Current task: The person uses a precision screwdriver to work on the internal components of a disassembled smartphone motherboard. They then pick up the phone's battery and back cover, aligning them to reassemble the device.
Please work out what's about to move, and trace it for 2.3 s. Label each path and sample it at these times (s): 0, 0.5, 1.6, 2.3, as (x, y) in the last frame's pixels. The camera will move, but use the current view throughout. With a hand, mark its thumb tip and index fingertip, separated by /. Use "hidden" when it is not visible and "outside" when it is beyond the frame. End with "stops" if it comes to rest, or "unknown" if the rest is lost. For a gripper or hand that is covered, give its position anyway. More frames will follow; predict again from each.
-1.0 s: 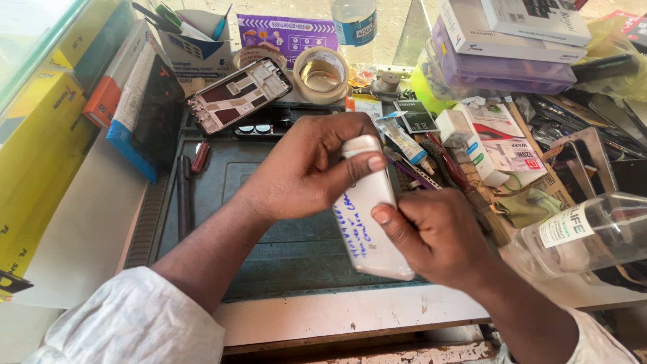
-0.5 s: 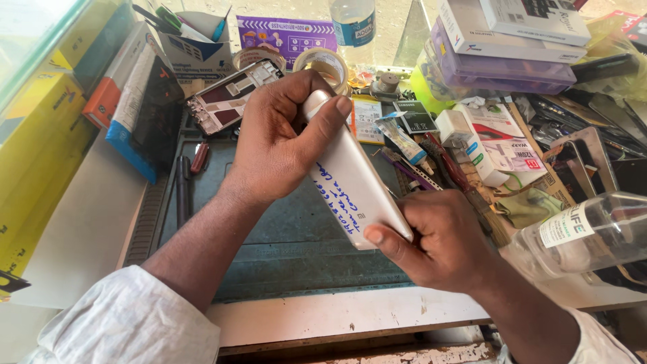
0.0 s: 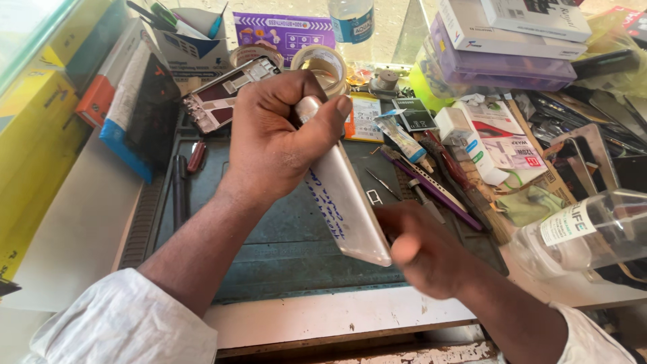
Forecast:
silver smartphone with blue writing on the back: (342, 184) (346, 166) (369, 163) (343, 158)
left hand: (343, 106)/(325, 131) (319, 101)/(340, 107) (367, 146)/(365, 122) (371, 165)/(366, 141)
right hand: (406, 249)/(356, 246) (387, 200)/(371, 186) (393, 189)/(409, 185) (378, 208)/(384, 186)

